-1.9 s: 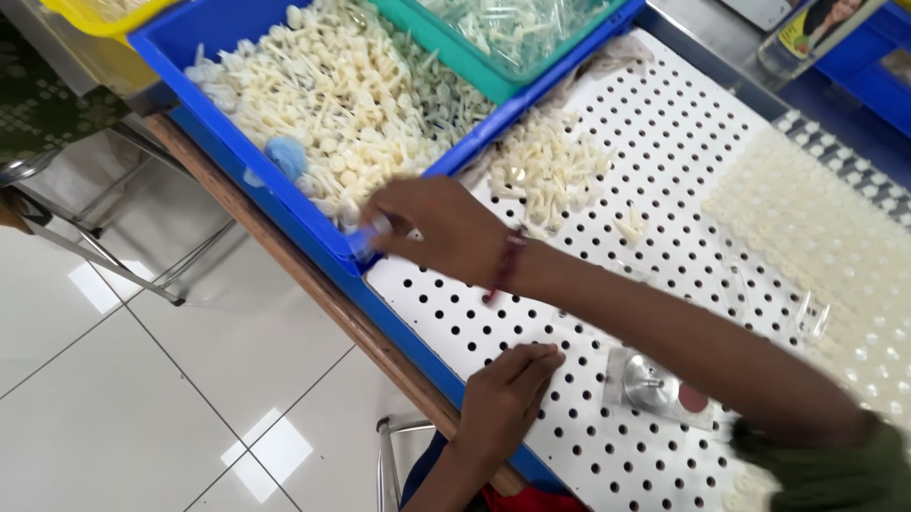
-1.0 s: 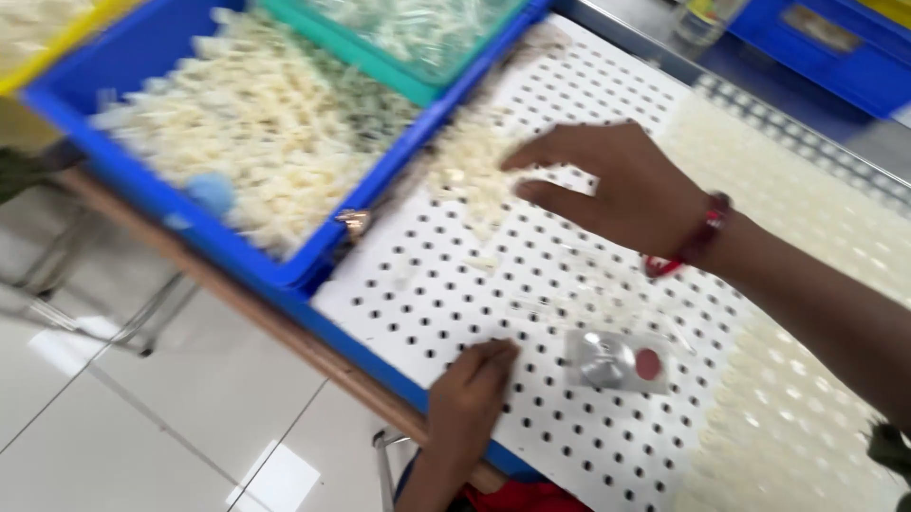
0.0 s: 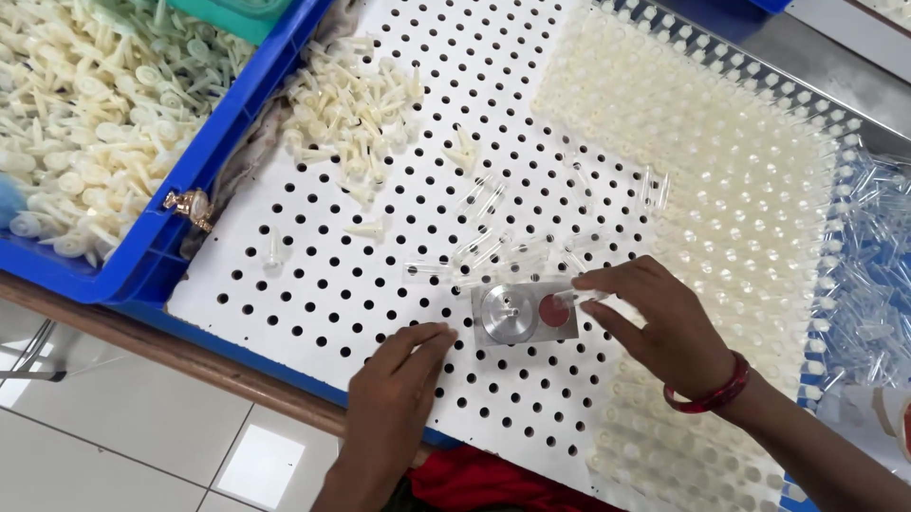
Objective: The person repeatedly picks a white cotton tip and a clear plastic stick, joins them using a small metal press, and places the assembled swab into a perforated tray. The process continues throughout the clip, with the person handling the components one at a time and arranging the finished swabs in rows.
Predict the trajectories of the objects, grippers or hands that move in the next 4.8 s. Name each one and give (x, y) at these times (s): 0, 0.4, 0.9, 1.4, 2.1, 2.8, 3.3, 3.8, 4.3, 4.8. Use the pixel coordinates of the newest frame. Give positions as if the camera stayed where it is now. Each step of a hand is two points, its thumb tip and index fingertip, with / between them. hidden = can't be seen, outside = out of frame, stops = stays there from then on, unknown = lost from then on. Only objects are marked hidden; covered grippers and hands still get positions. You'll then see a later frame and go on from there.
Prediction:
clear plastic tube: (578, 296) (572, 306) (572, 321) (558, 109) hidden hidden hidden hidden hidden hidden
white plastic tip: hidden (523, 330) (539, 325) (547, 111) hidden hidden hidden hidden hidden hidden
clear plastic tube: hidden hidden hidden hidden (604, 285) (583, 331) (564, 252) (523, 151) hidden hidden
white plastic tip: hidden hidden hidden hidden hidden (538, 345) (543, 258) hidden hidden hidden
clear plastic tube: hidden hidden hidden hidden hidden hidden hidden hidden (628, 291) (561, 316)
left hand: (437, 361)/(450, 334) (511, 357)/(521, 336) (532, 336)/(539, 317) (395, 241)/(392, 205) (402, 372)/(418, 323) (529, 360)/(532, 334) (523, 285)/(539, 256) (451, 184)/(463, 175) (441, 265)/(435, 234) (469, 374)/(468, 357)
right hand: (589, 313)/(581, 284) (585, 326)/(566, 301) (581, 330)/(572, 310) (550, 113)/(561, 105) (607, 300)/(599, 276) (601, 335)/(591, 317) (579, 246)/(569, 242) (500, 161)/(502, 142) (612, 302)/(611, 289) (570, 336)/(555, 302)

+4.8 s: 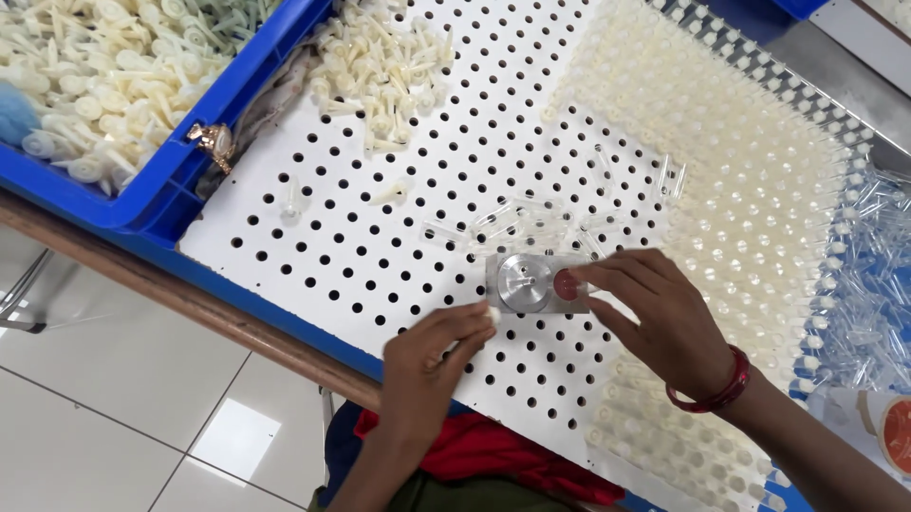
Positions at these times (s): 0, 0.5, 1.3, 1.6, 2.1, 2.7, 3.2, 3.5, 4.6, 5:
clear plastic tube: (581, 289) (566, 319) (548, 118) hidden hidden hidden hidden hidden hidden hidden
white plastic tip: (491, 314) (540, 318) hidden hidden hidden hidden hidden hidden hidden hidden
white plastic tip: (390, 195) (390, 195) hidden hidden (426, 286) (531, 317) (543, 261) hidden hidden hidden
clear plastic tube: hidden hidden hidden hidden (596, 267) (602, 294) (564, 251) (587, 110) hidden hidden
clear plastic tube: hidden hidden hidden hidden hidden hidden hidden hidden (587, 261) (624, 263)
left hand: (488, 338)/(487, 322) (527, 321)/(535, 300) (403, 233)/(403, 182) (395, 225)/(406, 186) (409, 327)/(424, 288) (524, 335)/(531, 312) (513, 283)/(532, 259) (393, 178)/(411, 124) (443, 305)/(442, 294) (530, 312)/(533, 287)
right hand: (588, 309)/(577, 275) (579, 324)/(585, 297) (540, 137)/(551, 116) (565, 205)/(572, 185) (606, 279)/(597, 255) (602, 309)/(598, 284) (567, 255)/(562, 235) (566, 114)/(579, 103) (595, 277)/(596, 248) (598, 286)/(602, 263)

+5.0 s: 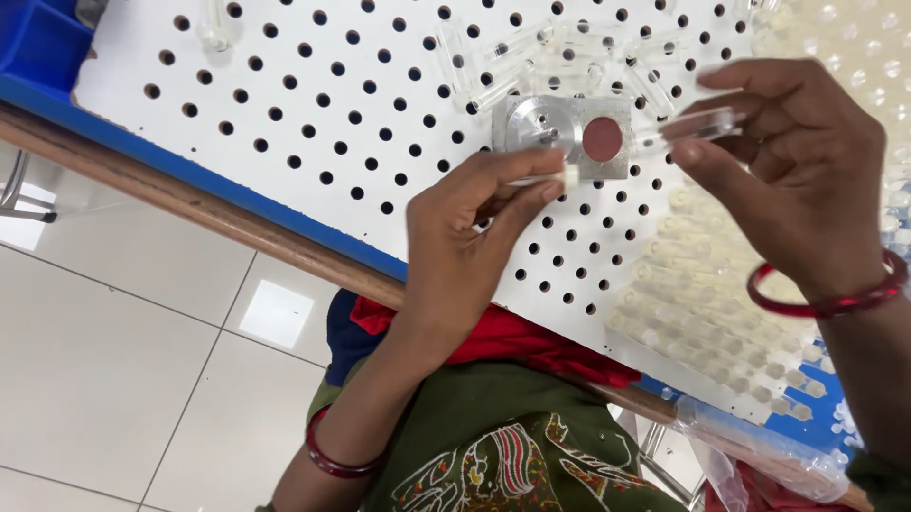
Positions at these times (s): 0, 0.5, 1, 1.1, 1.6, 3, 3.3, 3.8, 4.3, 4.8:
clear plastic tube: (689, 129) (618, 137) hidden hidden hidden hidden hidden hidden hidden hidden
white plastic tip: (552, 178) (591, 137) hidden hidden hidden hidden hidden hidden hidden hidden
clear plastic tube: hidden hidden hidden (562, 62) (635, 161) outside hidden hidden hidden hidden
clear plastic tube: hidden hidden hidden hidden hidden hidden (660, 43) (657, 143) (692, 142) (637, 127)
white plastic tip: hidden hidden hidden hidden hidden hidden hidden (411, 137) (562, 179) (592, 132)
left hand: (550, 198)/(558, 164) (559, 175)/(583, 142) (347, 45)/outside (338, 48)/outside (414, 210)/(422, 180) outside outside (400, 139)/(403, 120) (561, 200)/(571, 163) (571, 162)/(584, 115)
right hand: (645, 164)/(655, 132) (633, 142)/(611, 131) (569, 17)/(571, 13) (547, 69)/(554, 57) (649, 175)/(648, 142) (561, 23)/outside (633, 45)/(638, 33) (660, 163)/(675, 128) (691, 164)/(692, 151) (644, 129)/(648, 115)

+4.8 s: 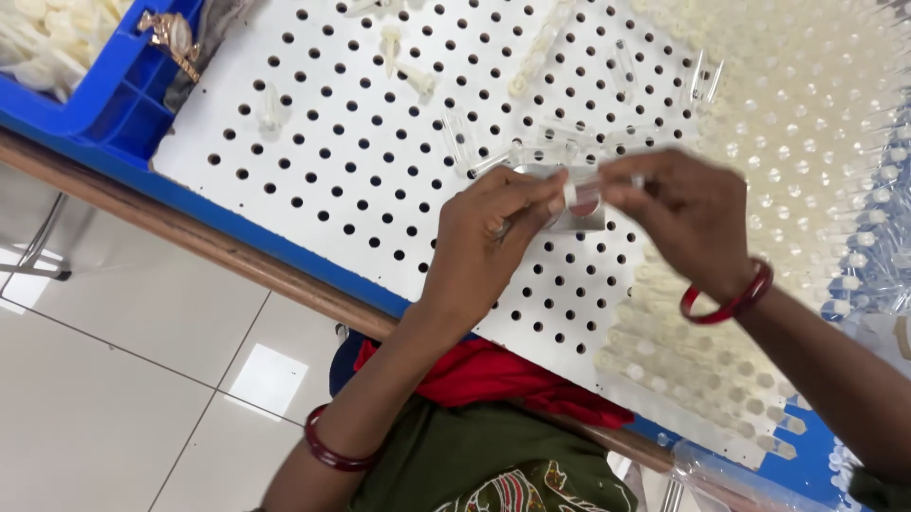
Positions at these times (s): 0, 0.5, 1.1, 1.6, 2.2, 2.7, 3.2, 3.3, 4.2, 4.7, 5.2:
clear plastic tube: hidden hidden (667, 189) (621, 204) (605, 179) (629, 4) hidden hidden hidden hidden hidden
white plastic tip: (417, 81) (432, 74) (482, 150) (535, 233) (579, 184) hidden hidden hidden hidden hidden hidden
clear plastic tube: hidden hidden hidden hidden hidden hidden hidden (715, 17) (506, 172) (508, 165) hidden
white plastic tip: hidden hidden hidden hidden hidden hidden hidden hidden (476, 193) (479, 179) (416, 162)
left hand: (550, 217)/(559, 179) (420, 116)/(430, 75) (434, 221)/(440, 200) (519, 249)/(529, 227) (553, 212)/(572, 192) (396, 117)/(386, 76) (404, 135)/(409, 92) (432, 158)/(442, 112) (480, 206)/(494, 198) (463, 190)/(482, 182) (410, 176)/(410, 153)
right hand: (610, 189)/(613, 178) (607, 11)/(613, 3) (644, 205)/(647, 182) (624, 221)/(621, 193) (616, 183)/(608, 172) (628, 4)/outside (694, 1)/outside (693, 28)/(718, 10) (547, 158)/(522, 161) (538, 143)/(509, 150) outside

